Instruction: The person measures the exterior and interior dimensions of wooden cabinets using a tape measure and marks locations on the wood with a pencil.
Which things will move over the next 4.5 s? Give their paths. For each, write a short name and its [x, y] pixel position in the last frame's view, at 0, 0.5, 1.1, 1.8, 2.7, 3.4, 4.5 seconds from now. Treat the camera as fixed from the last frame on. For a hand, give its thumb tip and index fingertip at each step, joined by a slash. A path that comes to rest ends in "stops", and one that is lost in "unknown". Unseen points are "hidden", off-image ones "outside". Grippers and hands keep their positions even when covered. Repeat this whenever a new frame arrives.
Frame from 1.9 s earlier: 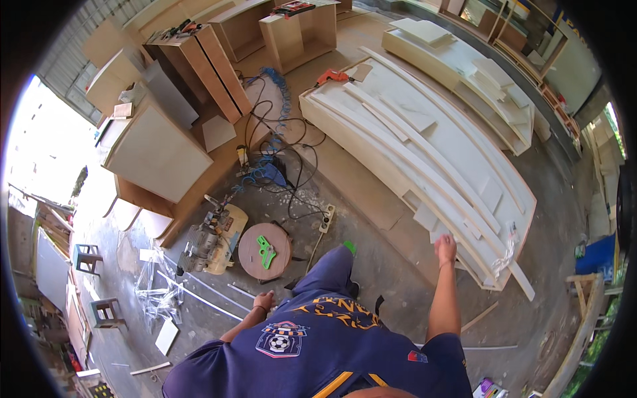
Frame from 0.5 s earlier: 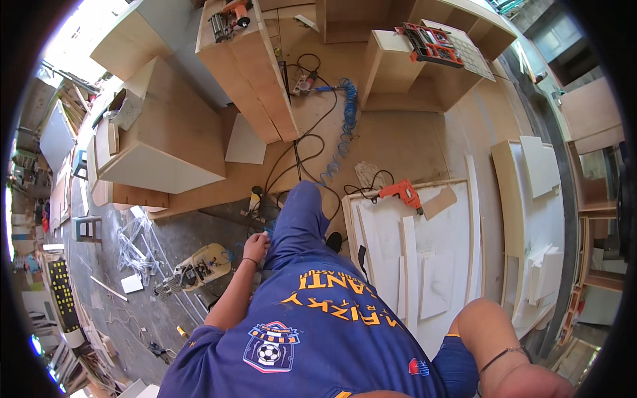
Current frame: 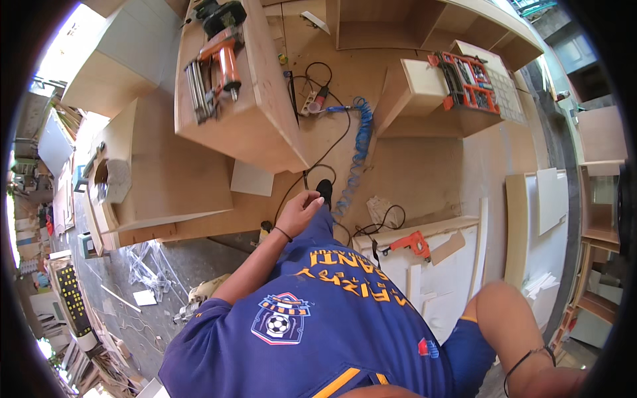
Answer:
left hand: [319, 201]/[316, 197] [230, 18]/[247, 20] outside outside outside outside outside

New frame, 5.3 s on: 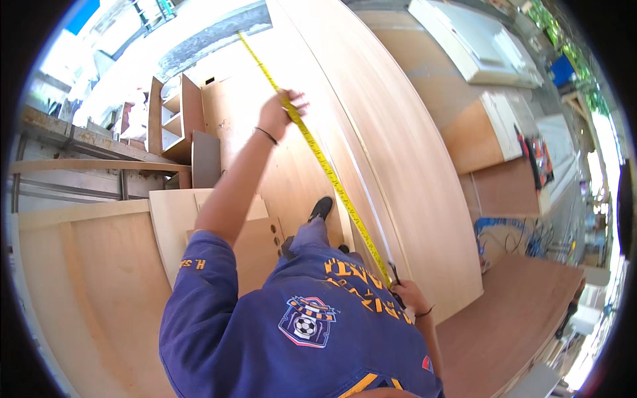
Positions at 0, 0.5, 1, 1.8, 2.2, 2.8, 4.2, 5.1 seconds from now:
black tape measure with yellow blade: [396, 296] [370, 230] [362, 186] [377, 172] [381, 164] [379, 153] [384, 170] [400, 208]
left hand: [288, 94]/[297, 97] [297, 79]/[303, 82] [337, 107]/[343, 113] [325, 57]/[328, 57] [331, 57]/[331, 58] [333, 43]/[330, 42] [335, 63]/[334, 63] [340, 91]/[337, 90]
right hand: [393, 286]/[390, 288] [371, 230]/[368, 237] [360, 173]/[357, 180] [373, 159]/[370, 165] [375, 148]/[373, 154] [375, 138]/[372, 145] [379, 154]/[377, 160] [400, 189]/[399, 196]

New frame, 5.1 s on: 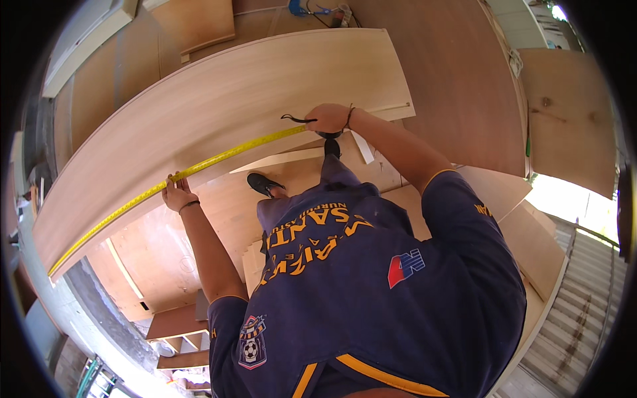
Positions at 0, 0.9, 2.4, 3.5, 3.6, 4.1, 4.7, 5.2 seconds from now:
black tape measure with yellow blade: [327, 130] [327, 117] [321, 111] stops
left hand: [167, 178]/[165, 180] [244, 158]/[232, 145] [277, 152]/[258, 136] unknown
right hand: [309, 127]/[313, 126] [314, 115]/[317, 116] [315, 111]/[315, 110] stops

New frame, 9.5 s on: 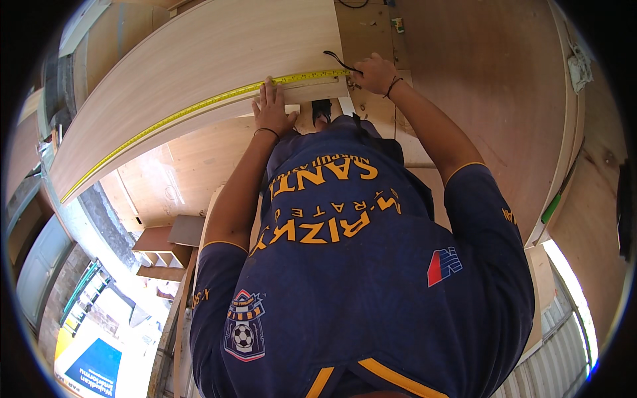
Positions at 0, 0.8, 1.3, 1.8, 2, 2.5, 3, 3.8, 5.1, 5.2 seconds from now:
right hand: [356, 75]/[358, 71] [356, 75]/[358, 70] [357, 75]/[358, 71] [357, 75]/[358, 71] [356, 75]/[358, 70] [356, 75]/[358, 71] [356, 77]/[359, 71] [350, 83]/[355, 74] [355, 94]/[359, 76] [361, 92]/[362, 80]

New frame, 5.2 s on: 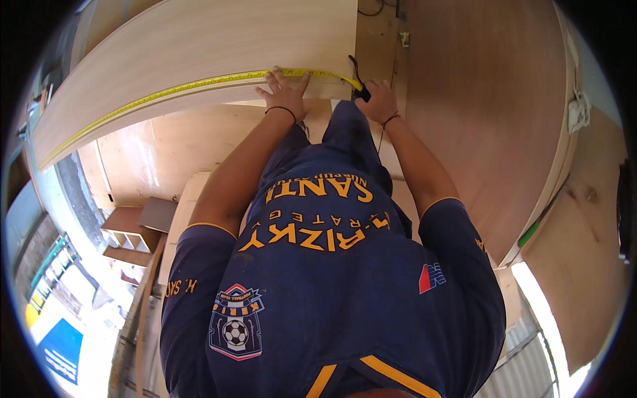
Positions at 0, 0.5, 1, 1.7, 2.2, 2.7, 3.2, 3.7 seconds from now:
black tape measure with yellow blade: [362, 94] [371, 92] [375, 90] [377, 90] [379, 90] [380, 82] [373, 87] [373, 86]
short dark pencil: hidden hidden hidden hidden hidden hidden [479, 68] [508, 56]
left hand: [304, 108]/[306, 74] [298, 105]/[299, 74] [312, 95]/[299, 78] [347, 77]/[359, 75] [346, 76]/[361, 73] [346, 75]/[361, 71] [343, 77]/[358, 71] [342, 76]/[353, 71]
right hand: [361, 99]/[365, 87] [358, 83]/[360, 86] [358, 78]/[364, 79] [360, 78]/[366, 80] [361, 81]/[367, 81] [429, 108]/[423, 105] [472, 69]/[470, 67] [508, 57]/[505, 54]

